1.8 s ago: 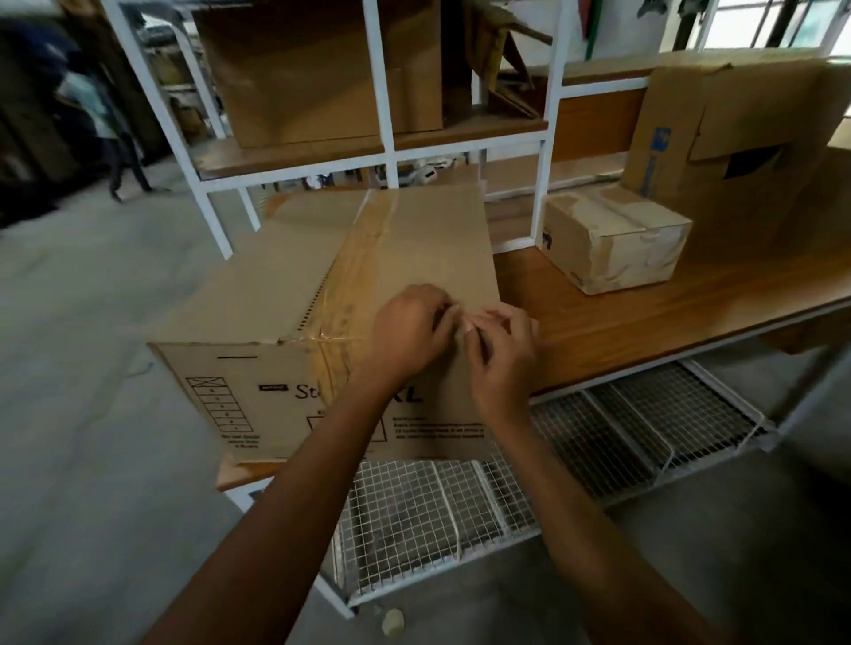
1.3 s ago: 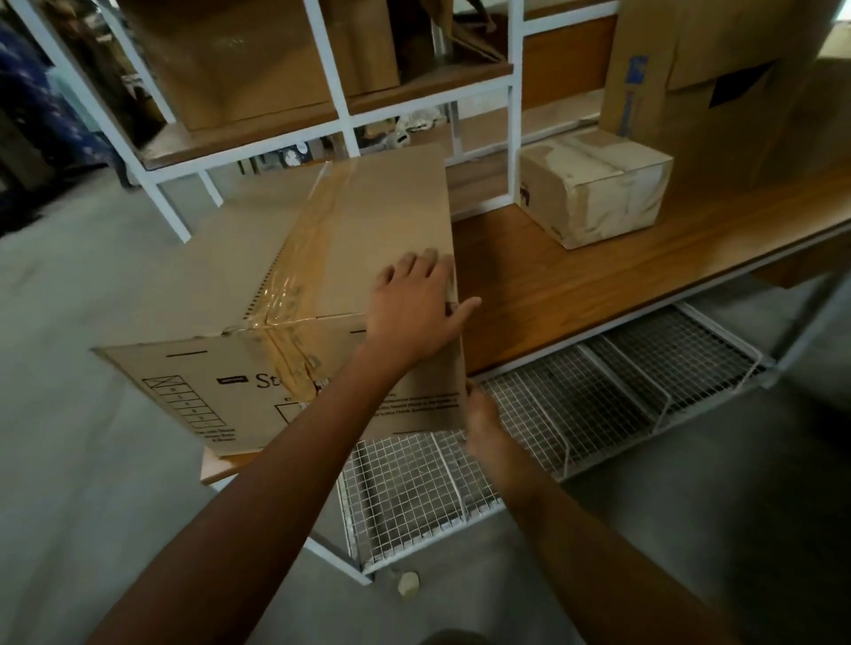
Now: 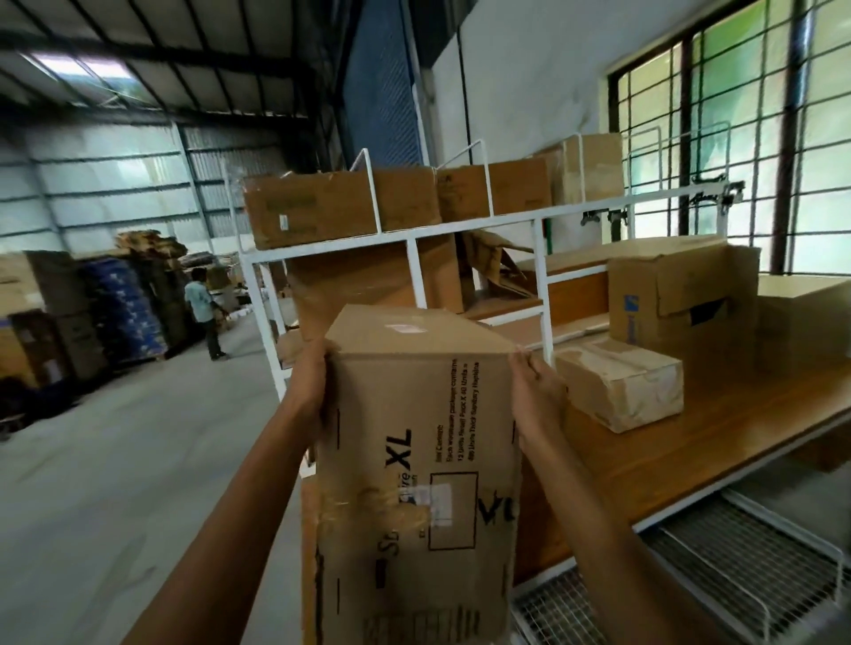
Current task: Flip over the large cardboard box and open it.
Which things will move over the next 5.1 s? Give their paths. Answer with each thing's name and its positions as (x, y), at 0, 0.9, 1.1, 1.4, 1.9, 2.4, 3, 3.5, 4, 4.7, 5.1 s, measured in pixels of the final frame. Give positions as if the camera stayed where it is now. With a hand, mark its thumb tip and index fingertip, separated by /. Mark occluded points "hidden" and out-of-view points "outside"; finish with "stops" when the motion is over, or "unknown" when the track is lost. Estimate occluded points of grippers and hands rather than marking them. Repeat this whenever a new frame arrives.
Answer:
large brown XL cardboard box: (415, 472) (461, 459) (448, 457) (457, 469) (449, 498) (450, 500) (455, 504) (462, 492) (450, 500) (417, 525) (435, 540)
left hand: (332, 335)/(355, 345) (317, 420)/(342, 409) (304, 464)/(331, 449) (304, 565)/(328, 557) (298, 531)/(334, 529) (362, 501)/(360, 497) (214, 394)/(247, 395) (163, 506)/(172, 483) (293, 437)/(319, 436) (339, 377)/(368, 396) (385, 460)/(413, 459)
right hand: (517, 347)/(505, 359) (459, 320)/(467, 340) (407, 336)/(424, 335) (353, 461)/(365, 404) (326, 588)/(357, 502) (434, 475)/(442, 452) (225, 481)/(238, 441) (243, 635)/(251, 594) (337, 478)/(335, 469) (425, 354)/(440, 393) (458, 422)/(479, 456)

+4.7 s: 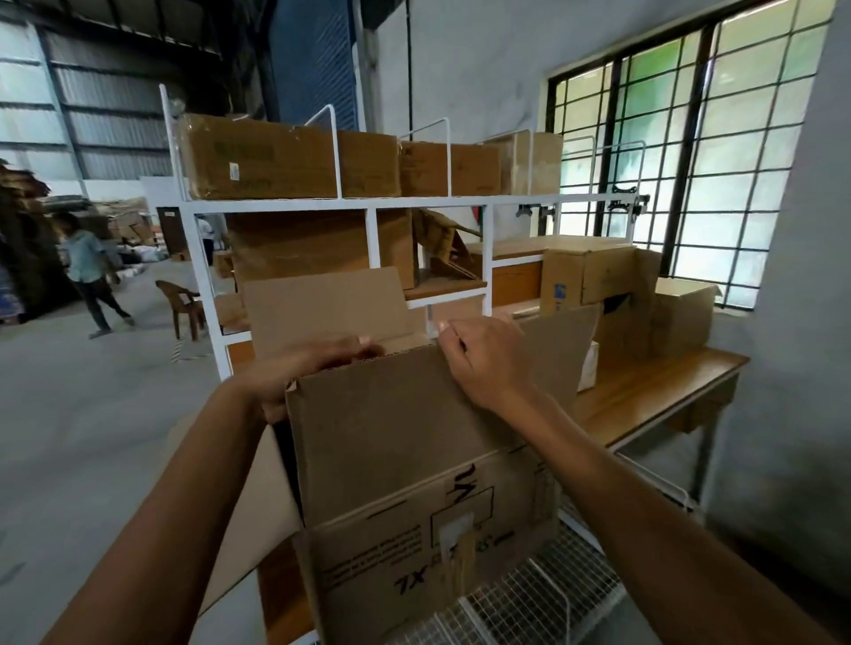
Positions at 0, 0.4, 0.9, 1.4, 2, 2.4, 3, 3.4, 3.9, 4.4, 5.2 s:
large brown XL cardboard box: (412, 479) (417, 478) (407, 469) (404, 490) (379, 478) (363, 487) (370, 506) (358, 488) (336, 465) (341, 480) (312, 467)
left hand: (367, 334)/(387, 354) (433, 409)/(444, 410) (443, 569)/(416, 503) (445, 464)/(434, 439) (494, 418)/(500, 406) (568, 447)/(541, 465) (541, 410)/(530, 425) (439, 365)/(434, 375) (384, 354)/(361, 325) (384, 380)/(366, 369) (340, 363)/(328, 357)
right hand: (447, 316)/(451, 354) (483, 378)/(497, 408) (529, 576)/(526, 572) (490, 484)/(477, 468) (516, 396)/(505, 358) (535, 421)/(533, 412) (548, 407)/(538, 393) (488, 380)/(482, 374) (422, 343)/(422, 318) (424, 358)/(424, 358) (380, 342)/(384, 340)

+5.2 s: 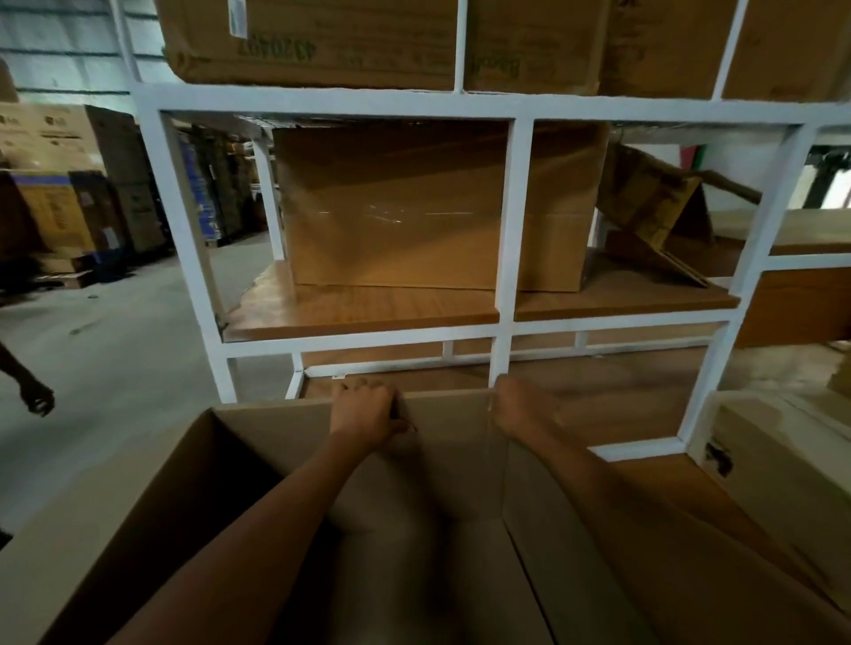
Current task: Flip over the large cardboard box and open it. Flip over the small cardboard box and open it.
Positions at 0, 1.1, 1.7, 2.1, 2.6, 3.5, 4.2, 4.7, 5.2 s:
large brown XL cardboard box: (366, 525) outside outside outside stops
small pale cardboard box: (785, 479) (785, 479) (785, 479) (785, 479) (785, 479) (786, 490) (815, 534) (847, 563) outside
left hand: (409, 424)/(391, 405) outside outside outside outside outside/(828, 462) outside/(838, 522) outside outside
right hand: (492, 394)/(500, 391) outside outside outside outside outside outside outside outside

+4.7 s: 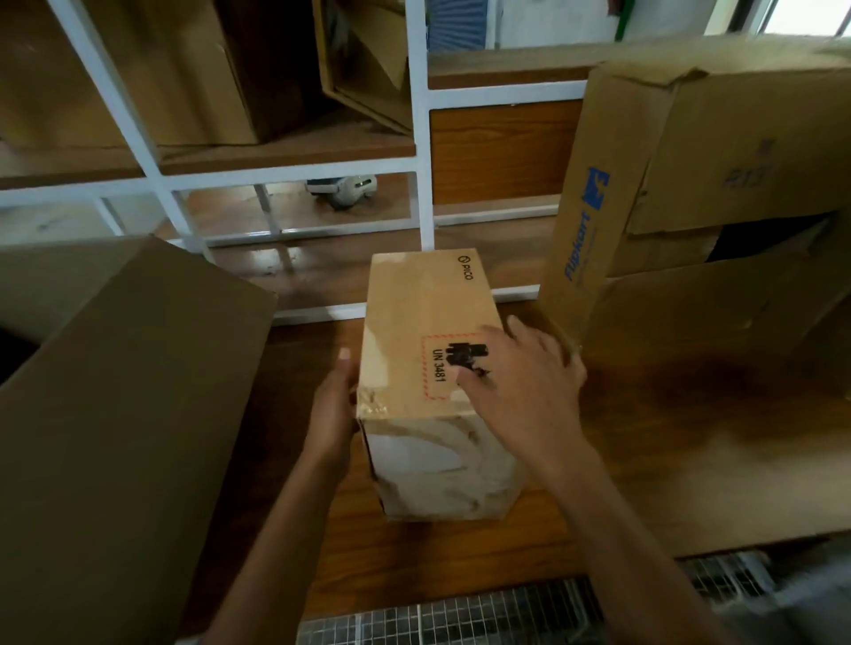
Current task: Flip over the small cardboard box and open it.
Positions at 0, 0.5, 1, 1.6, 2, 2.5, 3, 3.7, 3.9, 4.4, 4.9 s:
small pale cardboard box: (432, 383) (440, 382) (479, 382) (454, 402) (456, 409) (461, 420) (460, 417) (451, 415) (451, 412) (446, 414) (447, 404)
left hand: (357, 352)/(385, 361) (396, 348)/(417, 348) (379, 395)/(405, 404) (392, 379)/(396, 365) (392, 357)/(397, 355) (466, 467)/(459, 461) (514, 547)/(509, 470) (382, 451)/(369, 428) (378, 443)/(369, 423) (382, 434)/(366, 405) (417, 410)/(411, 396)
right hand: (456, 365)/(475, 325) (477, 353)/(496, 304) (425, 362)/(426, 322) (428, 393)/(447, 361) (454, 387)/(464, 336) (503, 485)/(513, 476) (518, 545)/(501, 487) (457, 483)/(444, 437) (455, 463)/(457, 400) (552, 435)/(542, 416) (522, 402)/(515, 387)

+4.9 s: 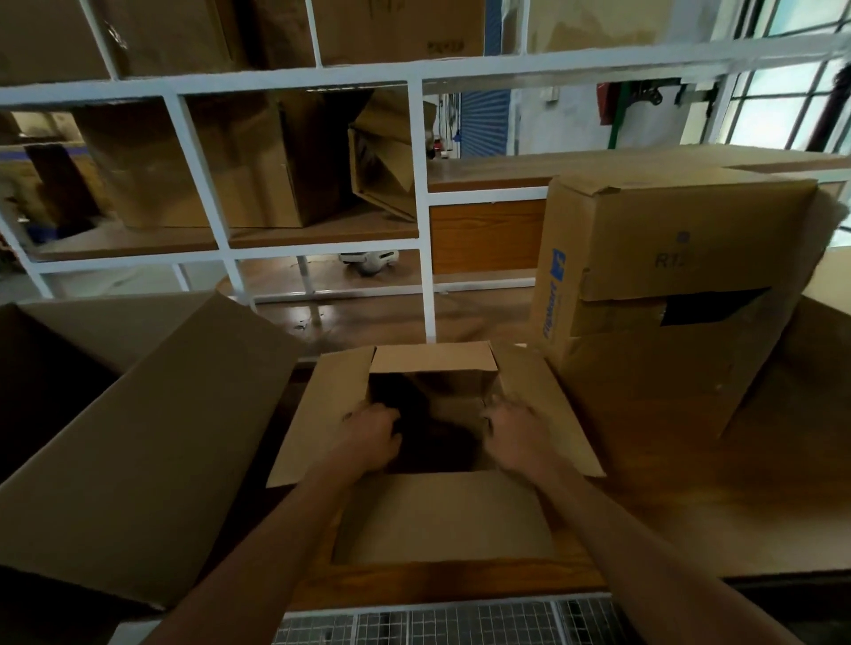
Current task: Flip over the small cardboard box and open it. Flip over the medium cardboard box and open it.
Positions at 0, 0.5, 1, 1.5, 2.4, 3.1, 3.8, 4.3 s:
small pale cardboard box: (436, 442) (440, 438) (449, 458) (396, 451) (374, 437) (383, 413) stops
left hand: (399, 433)/(397, 423) (406, 350)/(408, 332) (386, 361)/(399, 352) (335, 362)/(348, 350) (350, 366)/(350, 357) outside (791, 580)/(758, 518) (728, 334)/(704, 304)
right hand: (484, 430)/(481, 419) (478, 366)/(471, 332) (481, 360)/(474, 338) (431, 353)/(429, 337) (416, 384)/(416, 371) outside outside (804, 351)/(817, 321)

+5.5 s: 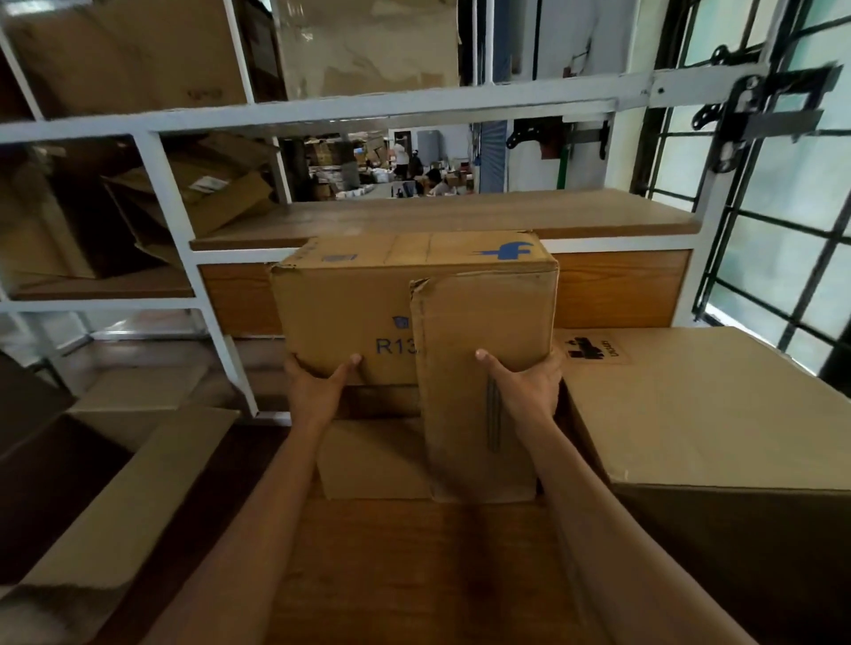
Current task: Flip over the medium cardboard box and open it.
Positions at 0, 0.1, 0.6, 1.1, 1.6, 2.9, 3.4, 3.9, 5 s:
medium Flipkart cardboard box: (419, 366) (416, 366) (367, 426) (327, 550) (289, 548) (290, 533) (285, 561) (249, 584) outside
left hand: (359, 355)/(297, 346) (352, 356)/(294, 350) (264, 384)/(226, 376) (200, 460)/(158, 432) (204, 478)/(207, 485) (461, 516)/(450, 516) (369, 472)/(359, 482) (254, 492)/(253, 499) outside
right hand: (478, 349)/(551, 341) (474, 352)/(548, 345) (432, 385)/(527, 376) (390, 472)/(474, 456) (334, 501)/(359, 498) (501, 574)/(506, 569) (424, 514)/(425, 491) (371, 504)/(372, 475) outside

